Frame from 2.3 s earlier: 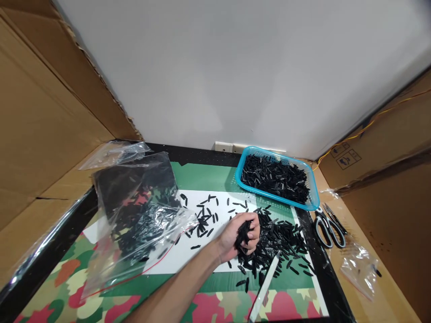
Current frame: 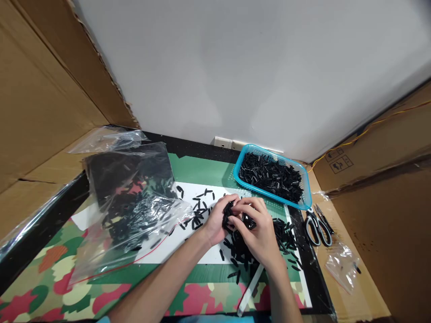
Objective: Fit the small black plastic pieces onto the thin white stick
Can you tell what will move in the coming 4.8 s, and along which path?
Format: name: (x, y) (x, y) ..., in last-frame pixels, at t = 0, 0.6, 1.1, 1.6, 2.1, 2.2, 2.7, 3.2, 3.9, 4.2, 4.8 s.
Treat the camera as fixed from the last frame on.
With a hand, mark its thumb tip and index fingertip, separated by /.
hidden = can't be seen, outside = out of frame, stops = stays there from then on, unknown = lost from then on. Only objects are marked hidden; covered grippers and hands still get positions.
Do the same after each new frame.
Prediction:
right hand: (233, 216)/(231, 212) (250, 207)/(244, 204) (251, 207)/(248, 207) (252, 183)/(250, 176) (235, 208)/(235, 207) (236, 207)/(236, 208) (250, 202)/(250, 202) (248, 202)/(247, 201) (248, 201)/(246, 205) (267, 185)/(264, 192) (235, 205)/(235, 206)

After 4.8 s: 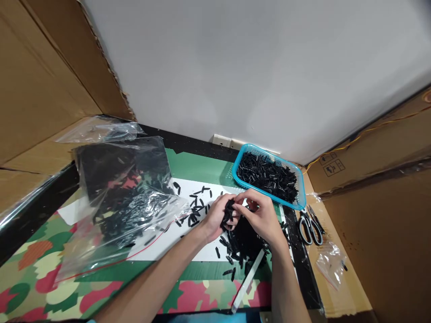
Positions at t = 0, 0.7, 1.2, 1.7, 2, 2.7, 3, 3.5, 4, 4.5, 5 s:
small black plastic piece: hidden hidden hidden hidden hidden hidden hidden hidden (237, 202) (237, 193) (239, 191)
right hand: (234, 203)/(233, 204) (242, 194)/(241, 199) (244, 192)/(244, 198) (242, 194)/(239, 194) (242, 193)/(239, 197) (266, 178)/(265, 172) (233, 207)/(230, 204) (228, 217)/(226, 206) (238, 202)/(237, 203) (241, 190)/(239, 194) (244, 188)/(240, 194)

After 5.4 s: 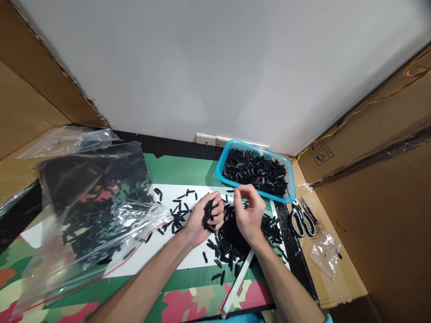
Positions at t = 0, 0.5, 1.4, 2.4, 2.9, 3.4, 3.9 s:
right hand: (237, 190)/(235, 193) (218, 209)/(217, 206) (228, 194)/(227, 199) (250, 186)/(252, 179) (211, 223)/(204, 216) (227, 203)/(222, 205) (231, 198)/(228, 203)

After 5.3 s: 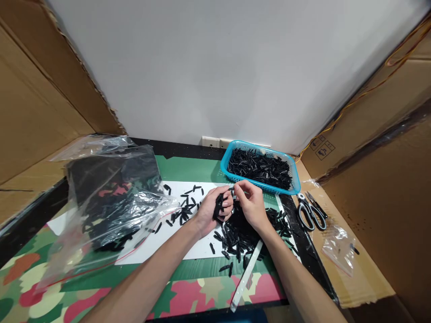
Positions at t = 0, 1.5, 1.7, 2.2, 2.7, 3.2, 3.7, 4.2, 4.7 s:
left hand: (231, 186)/(224, 198) (219, 183)/(213, 193) (223, 184)/(218, 195) (228, 188)/(221, 199) (226, 187)/(222, 197) (226, 186)/(222, 197) (226, 186)/(221, 196) (228, 188)/(221, 198) (230, 187)/(224, 199)
right hand: (235, 185)/(232, 191) (225, 198)/(219, 196) (231, 191)/(229, 190) (232, 189)/(225, 189) (234, 189)/(228, 188) (232, 195)/(229, 196) (232, 191)/(231, 191) (235, 188)/(242, 189) (234, 187)/(239, 190)

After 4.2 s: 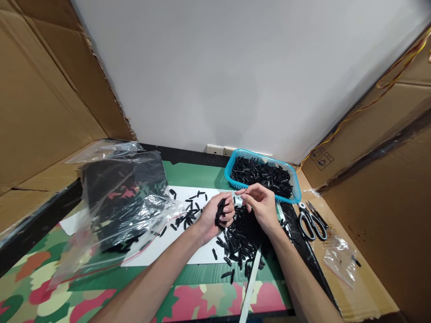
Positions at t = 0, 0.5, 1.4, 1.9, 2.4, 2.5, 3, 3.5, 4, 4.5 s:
right hand: (240, 194)/(246, 195) (239, 193)/(243, 196) (241, 194)/(241, 196) (246, 198)/(243, 187) (227, 212)/(222, 211) (228, 211)/(222, 210) (242, 200)/(237, 199) (241, 196)/(237, 197) (238, 198)/(236, 192) (242, 197)/(234, 196)

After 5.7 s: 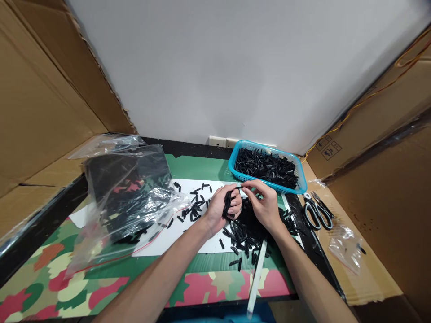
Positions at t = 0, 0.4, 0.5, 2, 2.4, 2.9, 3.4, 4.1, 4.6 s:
right hand: (245, 188)/(240, 188) (244, 190)/(241, 190) (243, 190)/(241, 190) (241, 194)/(243, 190) (242, 193)/(244, 190) (251, 185)/(251, 188) (236, 201)/(236, 198) (245, 187)/(241, 186) (243, 188)/(240, 186)

